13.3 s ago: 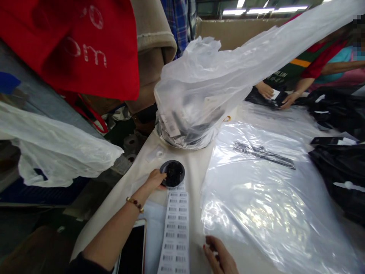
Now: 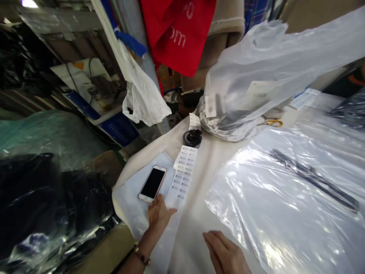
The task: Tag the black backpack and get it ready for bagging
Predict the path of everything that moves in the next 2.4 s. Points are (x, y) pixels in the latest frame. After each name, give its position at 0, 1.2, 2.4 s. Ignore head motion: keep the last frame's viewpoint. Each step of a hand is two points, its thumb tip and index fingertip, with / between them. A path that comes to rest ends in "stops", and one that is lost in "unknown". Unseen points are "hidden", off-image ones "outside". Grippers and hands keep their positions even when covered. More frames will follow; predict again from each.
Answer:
strip of barcode labels: (184, 174) (187, 164) (187, 164)
left hand: (171, 210)/(164, 200) (164, 200)/(168, 204) (169, 214)/(171, 219)

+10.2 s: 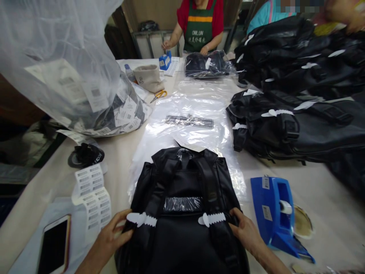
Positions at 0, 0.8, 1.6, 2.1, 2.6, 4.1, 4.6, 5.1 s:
black backpack: (181, 213) (182, 213) (182, 210) (181, 208) (182, 211) (184, 203) (182, 195) (181, 183)
left hand: (128, 226)/(128, 213) (197, 240)/(199, 218) (194, 240)/(199, 219) (196, 241)/(198, 219) (160, 240)/(157, 224) (182, 184)/(178, 169) (181, 152)/(179, 155) (183, 152)/(179, 146)
right hand: (225, 222)/(230, 220) (238, 229)/(237, 217) (226, 236)/(216, 217) (186, 195)/(193, 177) (187, 195)/(194, 177) (186, 193)/(194, 176) (187, 193)/(193, 176) (195, 173)/(196, 167)

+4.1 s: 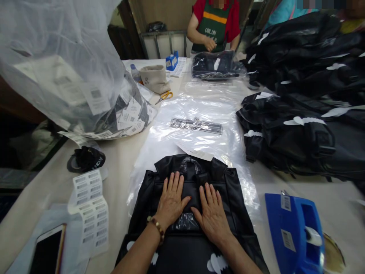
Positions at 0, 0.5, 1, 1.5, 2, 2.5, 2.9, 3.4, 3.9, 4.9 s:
black backpack: (188, 221) (186, 211) (185, 196) (184, 187) (182, 186) (181, 185) (183, 187) (189, 194) (190, 196) (191, 200)
white hang tag: (195, 153) (195, 153) (195, 153) (185, 148) (186, 150) (198, 152) (180, 176) (186, 183) (186, 186) (189, 185)
left hand: (186, 196)/(182, 179) (186, 161)/(183, 163) (188, 160)/(183, 153) (190, 161)/(184, 153) (190, 161)/(186, 153) (187, 159)/(184, 153) (170, 155)/(178, 153) (186, 158)/(187, 154) (171, 193)/(177, 172) (175, 195)/(177, 177)
right hand: (191, 209)/(199, 189) (191, 208)/(199, 189) (202, 187)/(202, 179) (199, 144)/(196, 149) (179, 144)/(174, 145) (202, 150)/(200, 151) (181, 181)/(177, 180) (189, 192)/(185, 192) (192, 196)/(187, 196) (193, 201)/(186, 201)

